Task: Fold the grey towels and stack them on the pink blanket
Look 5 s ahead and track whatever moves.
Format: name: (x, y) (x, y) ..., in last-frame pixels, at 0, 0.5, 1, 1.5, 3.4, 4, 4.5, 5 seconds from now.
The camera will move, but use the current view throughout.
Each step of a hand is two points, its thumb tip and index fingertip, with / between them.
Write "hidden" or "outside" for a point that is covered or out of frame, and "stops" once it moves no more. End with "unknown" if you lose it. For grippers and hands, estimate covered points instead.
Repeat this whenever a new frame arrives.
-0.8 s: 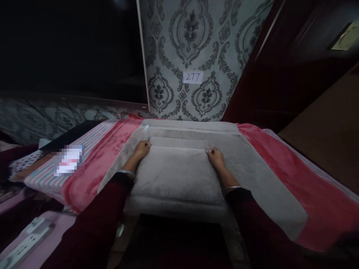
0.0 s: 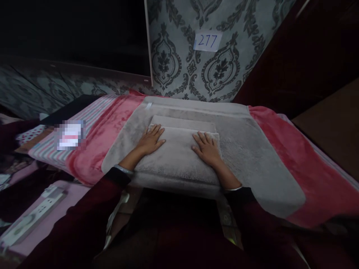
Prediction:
grey plush towel: (178, 151) (178, 151) (178, 151) (178, 151) (177, 146) stops
left hand: (164, 141)/(164, 129) (159, 153)/(161, 139) (151, 164)/(155, 146) (139, 168)/(149, 150) (152, 126)/(149, 129) (146, 128)/(142, 129) (145, 131)/(142, 135) (143, 129)/(141, 135)
right hand: (193, 147)/(193, 136) (196, 161)/(196, 147) (194, 178)/(195, 158) (221, 179)/(213, 161) (207, 132)/(207, 131) (210, 138)/(210, 135) (213, 141)/(211, 142) (214, 141)/(211, 144)

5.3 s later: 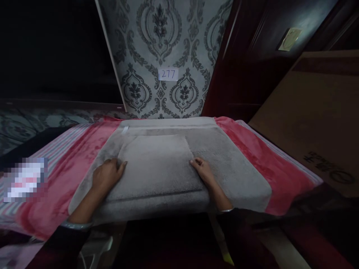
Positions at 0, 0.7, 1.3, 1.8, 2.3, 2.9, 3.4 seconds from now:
left hand: (125, 162)/(118, 167) (120, 176)/(112, 181) (113, 183)/(112, 188) (112, 186)/(107, 193) (115, 197)/(109, 195) (107, 197)/(107, 195) (107, 189)/(106, 197)
right hand: (190, 161)/(190, 163) (195, 177)/(191, 180) (196, 177)/(190, 172) (196, 180)/(192, 181) (197, 183)/(192, 183) (194, 182)/(187, 179) (194, 184)/(186, 180)

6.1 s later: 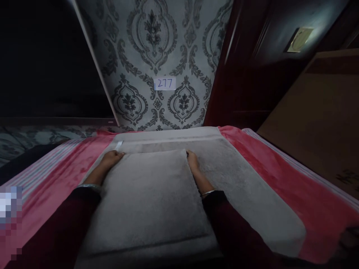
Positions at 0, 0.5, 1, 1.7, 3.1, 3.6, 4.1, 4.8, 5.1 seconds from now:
grey plush towel: (150, 194) (157, 197) (158, 197) (158, 194) (158, 196) (158, 195) (150, 195) stops

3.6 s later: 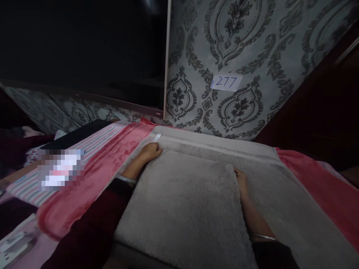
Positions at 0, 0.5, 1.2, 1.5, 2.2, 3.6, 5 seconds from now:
grey plush towel: (188, 202) (181, 198) (182, 199) (182, 198) (183, 197) (180, 188) (190, 212)
right hand: (226, 168)/(224, 171) (224, 165)/(221, 167) (226, 165)/(222, 166) (226, 166)/(221, 165) (226, 167)/(222, 166) (222, 170)/(221, 170) outside/(239, 258)

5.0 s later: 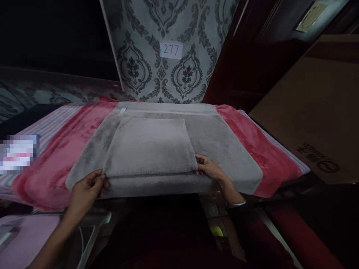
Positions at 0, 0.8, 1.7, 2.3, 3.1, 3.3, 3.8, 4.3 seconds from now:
left hand: (107, 175)/(106, 173) (105, 174)/(102, 172) (108, 170)/(106, 175) (100, 172)/(99, 173) (111, 157)/(108, 151) (125, 144)/(122, 133) (141, 138)/(140, 129) (125, 139)/(122, 131)
right hand: (190, 166)/(185, 162) (189, 166)/(184, 164) (188, 166)/(184, 164) (190, 166)/(189, 167) (194, 161)/(192, 148) (181, 145)/(181, 132) (163, 142)/(164, 132) (170, 141)/(172, 133)

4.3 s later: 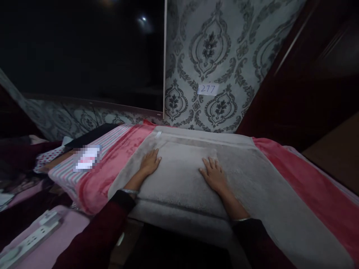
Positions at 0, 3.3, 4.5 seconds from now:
right hand: (201, 168)/(203, 159) (212, 169)/(214, 172) (210, 171)/(216, 160)

